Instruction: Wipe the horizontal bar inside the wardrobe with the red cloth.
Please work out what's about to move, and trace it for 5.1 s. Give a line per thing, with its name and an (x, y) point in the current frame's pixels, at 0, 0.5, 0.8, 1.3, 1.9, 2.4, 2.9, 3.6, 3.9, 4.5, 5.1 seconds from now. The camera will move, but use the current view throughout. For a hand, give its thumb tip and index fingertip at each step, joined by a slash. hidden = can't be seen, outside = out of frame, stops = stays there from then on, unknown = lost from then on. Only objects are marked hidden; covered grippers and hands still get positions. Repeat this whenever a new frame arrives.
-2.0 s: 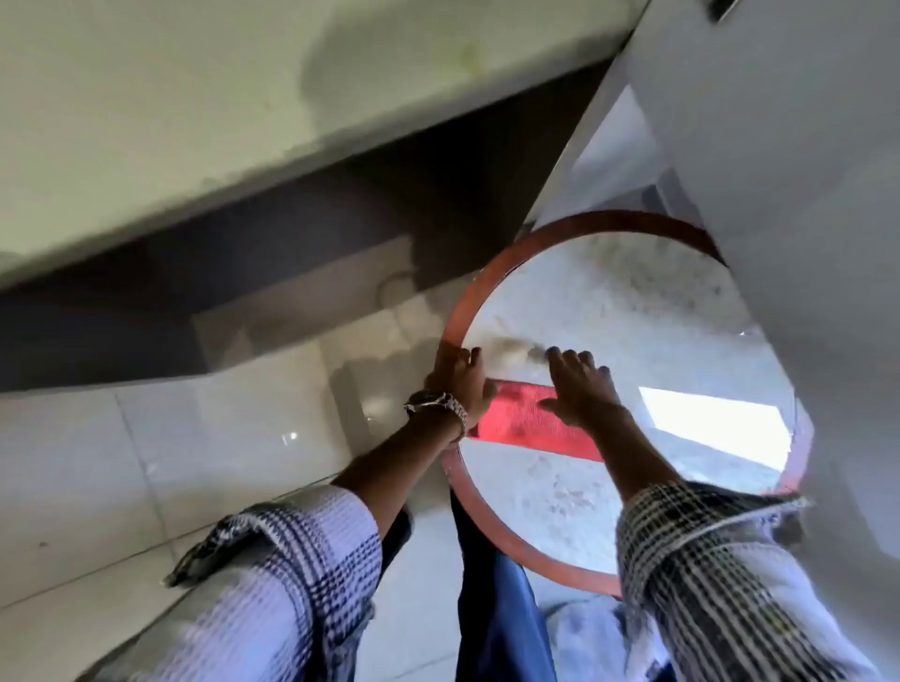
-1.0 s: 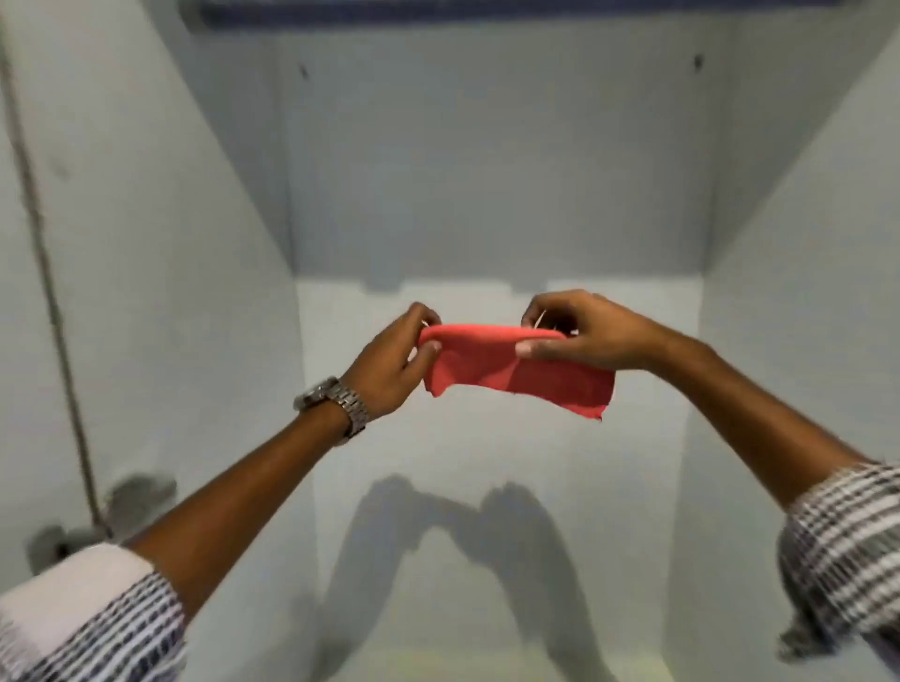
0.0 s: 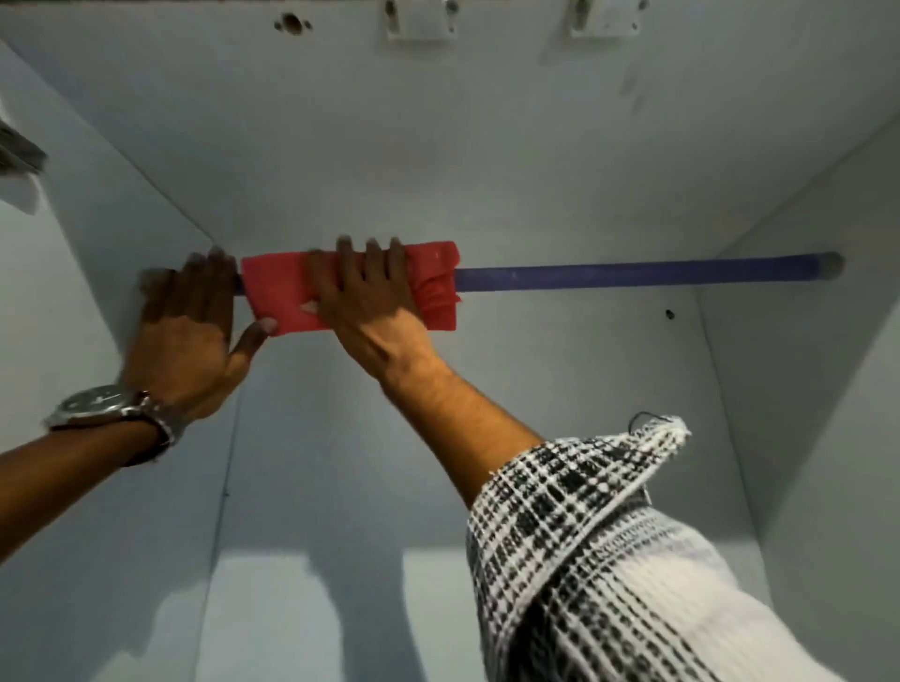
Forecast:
red cloth: (352, 287) (487, 279) (629, 280) (770, 276) (511, 283) (363, 279) (319, 283) (680, 278) (767, 273) (465, 283) (272, 292)
left hand: (265, 321)/(221, 265) (418, 322)/(365, 260) (526, 321)/(482, 258) (626, 322)/(598, 253) (323, 317)/(292, 256) (228, 334)/(178, 266) (246, 334)/(189, 268) (608, 319)/(557, 263) (690, 319)/(636, 268) (348, 320)/(309, 269) (201, 354)/(159, 251)
right hand: (319, 296)/(319, 248) (461, 297)/(462, 252) (580, 292)/(585, 250) (730, 295)/(735, 243) (476, 296)/(469, 242) (314, 304)/(309, 243) (267, 306)/(274, 260) (615, 301)/(645, 257) (693, 301)/(720, 253) (409, 307)/(444, 259) (273, 305)/(239, 240)

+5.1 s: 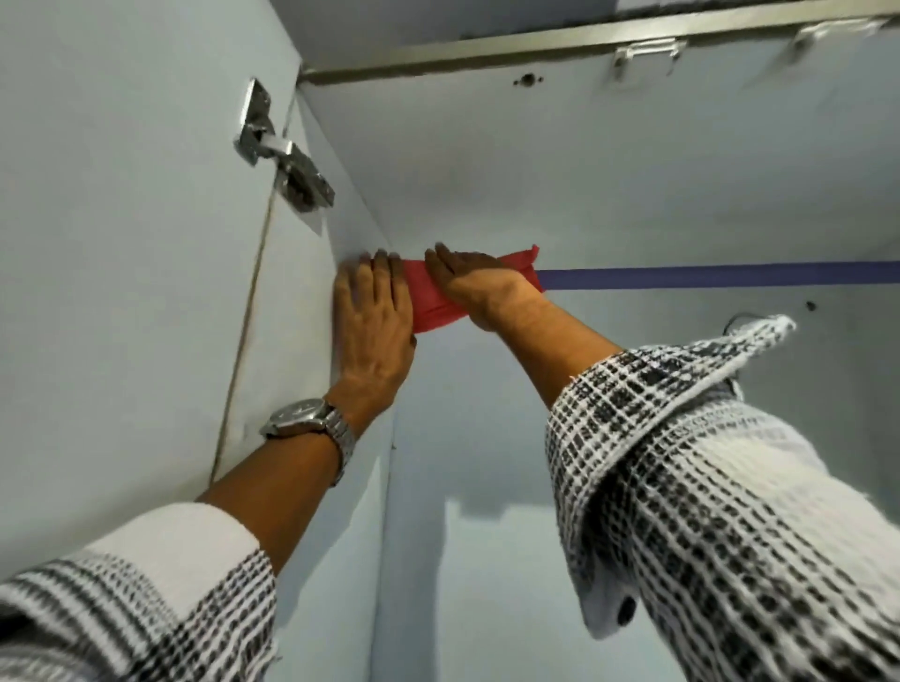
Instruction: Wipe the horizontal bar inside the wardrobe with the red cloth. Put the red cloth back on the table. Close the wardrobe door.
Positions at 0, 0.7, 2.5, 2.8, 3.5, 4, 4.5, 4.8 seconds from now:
gray-brown wooden wardrobe door: (112, 267) (112, 267) (112, 267) (112, 267) (112, 267) (112, 267) outside outside

